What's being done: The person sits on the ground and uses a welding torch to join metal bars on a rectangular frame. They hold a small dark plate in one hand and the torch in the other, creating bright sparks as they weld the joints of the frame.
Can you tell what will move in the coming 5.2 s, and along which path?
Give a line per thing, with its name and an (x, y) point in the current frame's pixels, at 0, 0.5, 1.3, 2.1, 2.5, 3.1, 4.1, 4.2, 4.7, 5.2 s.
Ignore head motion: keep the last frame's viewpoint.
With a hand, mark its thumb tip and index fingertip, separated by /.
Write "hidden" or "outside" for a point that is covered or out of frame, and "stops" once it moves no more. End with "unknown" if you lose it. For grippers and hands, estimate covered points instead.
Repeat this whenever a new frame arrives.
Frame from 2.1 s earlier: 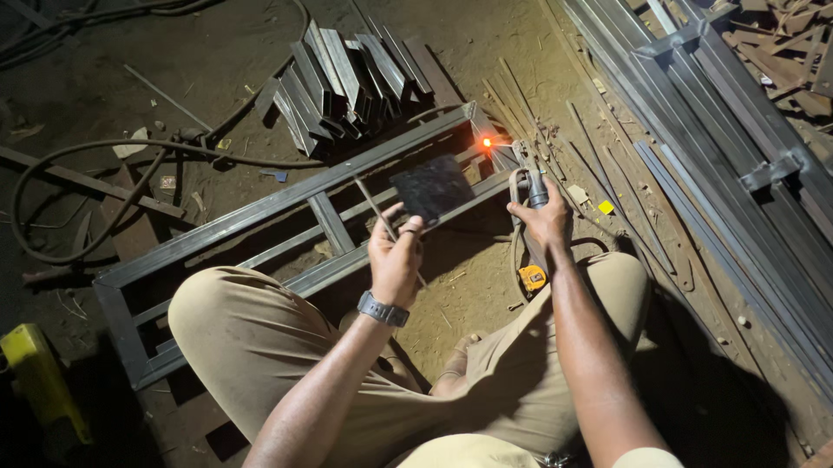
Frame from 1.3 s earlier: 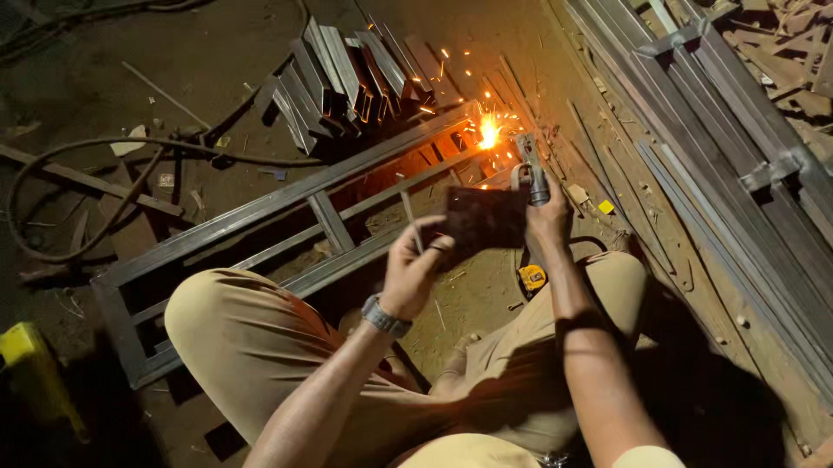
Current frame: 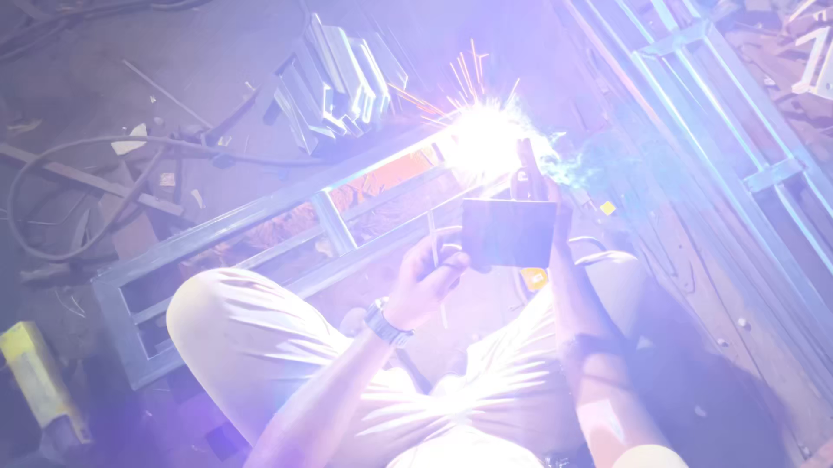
dark welding glass plate: (509, 233) (453, 201) (502, 226) (411, 182) (397, 180) (497, 219) (412, 182) (446, 190) (511, 225) (397, 182)
thin spare welding rod: (436, 256) (398, 227) (428, 246) (375, 225) (369, 227) (426, 248) (379, 228) (398, 234) (439, 256) (369, 230)
left hand: (461, 262)/(467, 234) (424, 233)/(420, 215) (457, 253)/(462, 228) (400, 216)/(394, 203) (391, 215)/(384, 203) (455, 253)/(456, 224) (402, 217)/(394, 204) (423, 225)/(417, 203) (466, 256)/(469, 228) (389, 213)/(384, 207)
right hand: (528, 193)/(536, 175) (514, 203)/(546, 177) (538, 188)/(540, 188) (510, 202)/(543, 175) (508, 203)/(541, 176) (538, 184)/(538, 170) (507, 205)/(540, 178) (507, 205)/(542, 179) (526, 200)/(529, 189) (508, 205)/(540, 178)

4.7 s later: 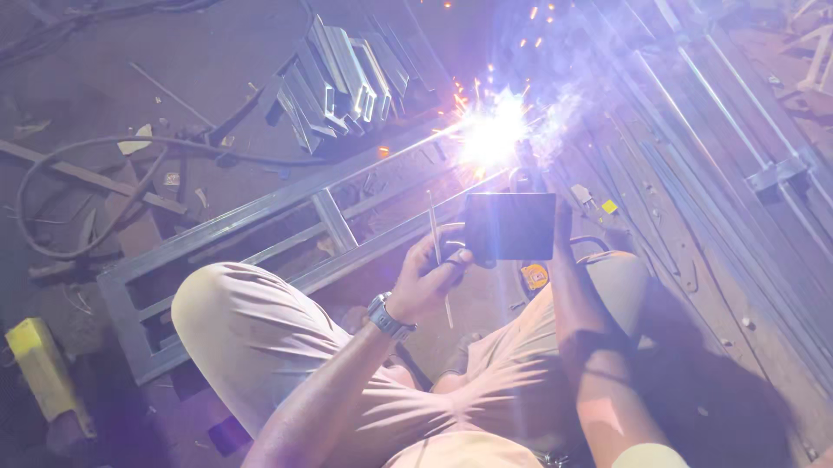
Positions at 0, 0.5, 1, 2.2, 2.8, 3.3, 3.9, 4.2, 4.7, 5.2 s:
dark welding glass plate: (510, 226) (397, 183) (501, 226) (422, 190) (419, 188) (521, 237) (517, 237) (417, 183) (462, 203) (516, 236)
welding torch (electrode holder): (528, 175) (531, 180) (528, 176) (557, 204) (554, 201) (552, 190) stops
thin spare welding rod: (439, 257) (368, 231) (431, 252) (384, 226) (390, 235) (447, 260) (446, 261) (382, 229) (411, 243) (445, 258)
left hand: (465, 258)/(469, 229) (388, 215)/(384, 208) (462, 255)/(466, 229) (409, 221)/(405, 216) (409, 219)/(401, 207) (475, 262)/(481, 240) (473, 263)/(477, 237) (404, 219)/(401, 210) (436, 235)/(430, 217) (471, 261)/(475, 237)
right hand: (527, 202)/(530, 191) (509, 207)/(541, 179) (541, 183)/(523, 190) (542, 233)/(572, 202) (540, 234)/(569, 201) (554, 215)/(568, 197) (543, 217)/(565, 193) (536, 226)/(566, 195) (537, 229)/(563, 198) (547, 215)/(567, 195)

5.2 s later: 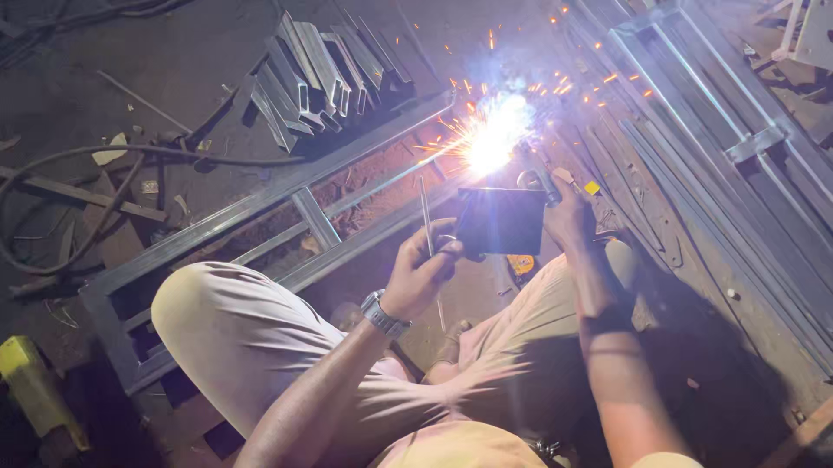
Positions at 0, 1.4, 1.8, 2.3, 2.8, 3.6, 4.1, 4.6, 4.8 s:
dark welding glass plate: (501, 221) (508, 226) (429, 185) (436, 190) (517, 239) (422, 184) (510, 234) (416, 185) (409, 182)
thin spare welding rod: (431, 247) (435, 249) (389, 229) (393, 231) (439, 257) (384, 233) (437, 256) (382, 232) (380, 232)
left hand: (457, 249)/(460, 224) (461, 252)/(468, 230) (411, 218)/(407, 206) (416, 220)/(412, 205) (462, 263)/(469, 237) (406, 219)/(400, 207) (462, 259)/(469, 240) (401, 219)/(395, 210) (400, 217)/(394, 213)
right hand: (534, 198)/(554, 176) (556, 199)/(558, 175) (528, 206)/(554, 172) (523, 210)/(551, 177) (533, 204)/(551, 183) (524, 211)/(550, 178) (548, 199)/(545, 181) (523, 207)/(549, 174) (521, 208)/(541, 179)

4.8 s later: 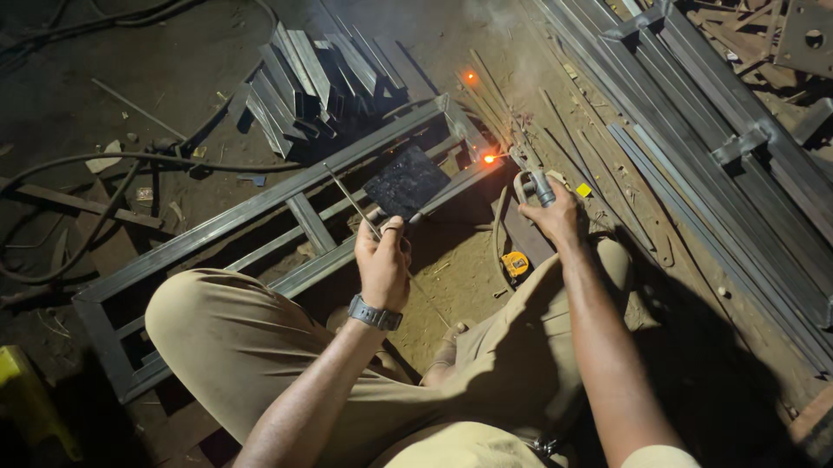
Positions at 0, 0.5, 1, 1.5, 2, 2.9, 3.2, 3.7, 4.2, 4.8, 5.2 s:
dark welding glass plate: (406, 183) (481, 208) (469, 201) (407, 183) (502, 227) (410, 182) (430, 188) (504, 235) (417, 185) (474, 210) (502, 232)
thin spare welding rod: (377, 234) (418, 244) (413, 237) (376, 231) (427, 250) (376, 232) (390, 235) (431, 253) (380, 234) (412, 244) (430, 254)
left hand: (397, 218)/(392, 214) (443, 242)/(442, 222) (436, 237)/(434, 221) (396, 216)/(393, 211) (453, 256)/(457, 233) (397, 216)/(393, 208) (412, 224)/(409, 211) (459, 261)/(463, 239) (400, 221)/(397, 210) (436, 242)/(438, 223) (455, 259)/(462, 240)
right hand: (520, 207)/(539, 178) (528, 204)/(545, 178) (527, 204)/(543, 178) (522, 207)/(548, 174) (528, 190)/(538, 166) (519, 205)/(541, 175) (519, 206)/(545, 174) (550, 176)/(531, 182) (522, 204)/(545, 171) (520, 206)/(544, 173) (550, 183)/(531, 189)

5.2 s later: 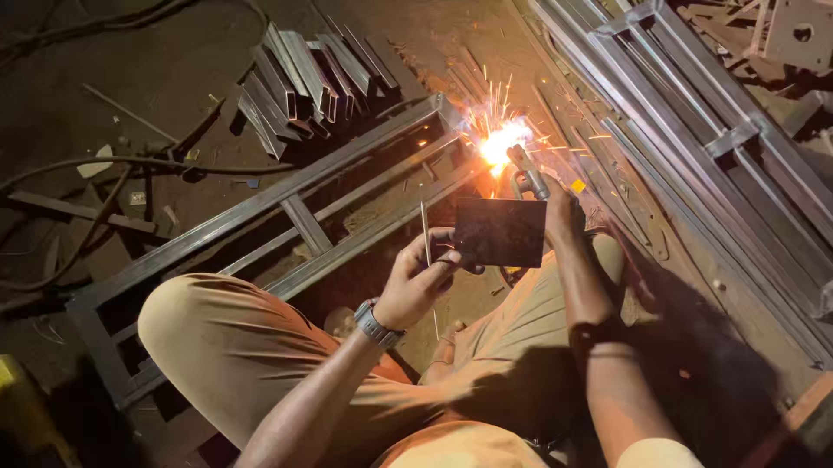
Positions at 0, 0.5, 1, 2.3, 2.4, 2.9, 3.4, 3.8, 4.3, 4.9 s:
dark welding glass plate: (500, 233) (398, 185) (473, 211) (449, 202) (479, 216) (496, 237) (369, 178) (474, 215) (445, 180) (229, 171)
welding torch (electrode holder): (528, 174) (529, 175) (530, 174) (526, 174) (528, 175) (521, 176) (524, 173) (524, 174) (569, 154) (422, 115)
thin spare welding rod: (428, 255) (369, 235) (410, 243) (399, 241) (418, 247) (426, 258) (339, 230) (417, 243) (401, 221) (241, 247)
left hand: (454, 260)/(460, 241) (388, 220)/(384, 213) (436, 243)/(437, 224) (422, 235)/(418, 220) (444, 249)/(442, 229) (452, 264)/(457, 243) (362, 216)/(357, 210) (437, 247)/(436, 228) (417, 208)/(420, 204) (220, 212)/(224, 202)
right hand: (546, 184)/(527, 189) (518, 207)/(539, 180) (520, 208)/(546, 177) (513, 205)/(537, 172) (514, 199)/(532, 176) (511, 202)/(536, 172) (513, 204)/(531, 174) (516, 205)/(523, 188) (547, 178)/(598, 152) (424, 157)/(434, 114)

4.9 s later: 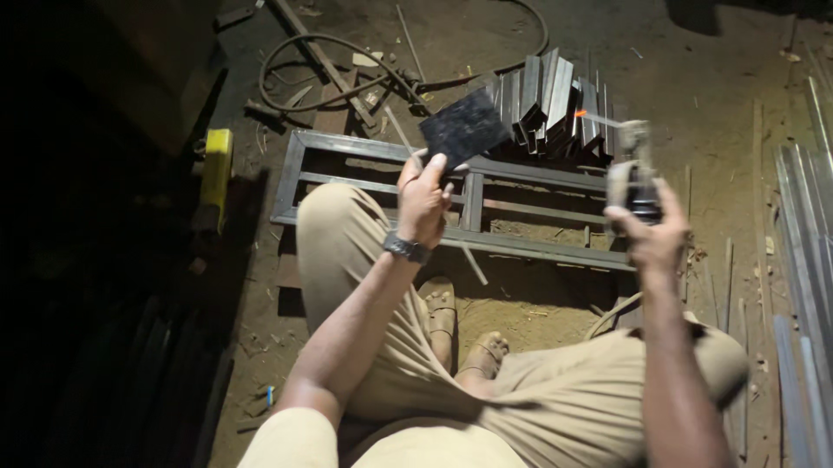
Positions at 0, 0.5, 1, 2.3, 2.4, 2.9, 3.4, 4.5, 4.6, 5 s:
dark welding glass plate: (465, 129) (394, 146) (390, 148) (406, 158) (421, 157) (486, 189) hidden (474, 174) (477, 179) (472, 172)
welding torch (electrode holder): (636, 178) (530, 165) (525, 165) (512, 183) (512, 183) (525, 194) hidden (516, 187) stops
thin spare welding rod: (429, 189) (375, 203) (388, 197) (400, 207) (403, 205) (442, 212) hidden (433, 188) stops
left hand: (437, 154)/(442, 149) (384, 179)/(376, 174) (394, 174)/(386, 169) (406, 183)/(396, 175) (415, 185)/(406, 175) (460, 208)/(459, 192) (454, 203)/(452, 190) stops
right hand: (613, 213)/(647, 183) (518, 196)/(544, 162) (515, 198)/(539, 162) (512, 224)/(529, 181) stops

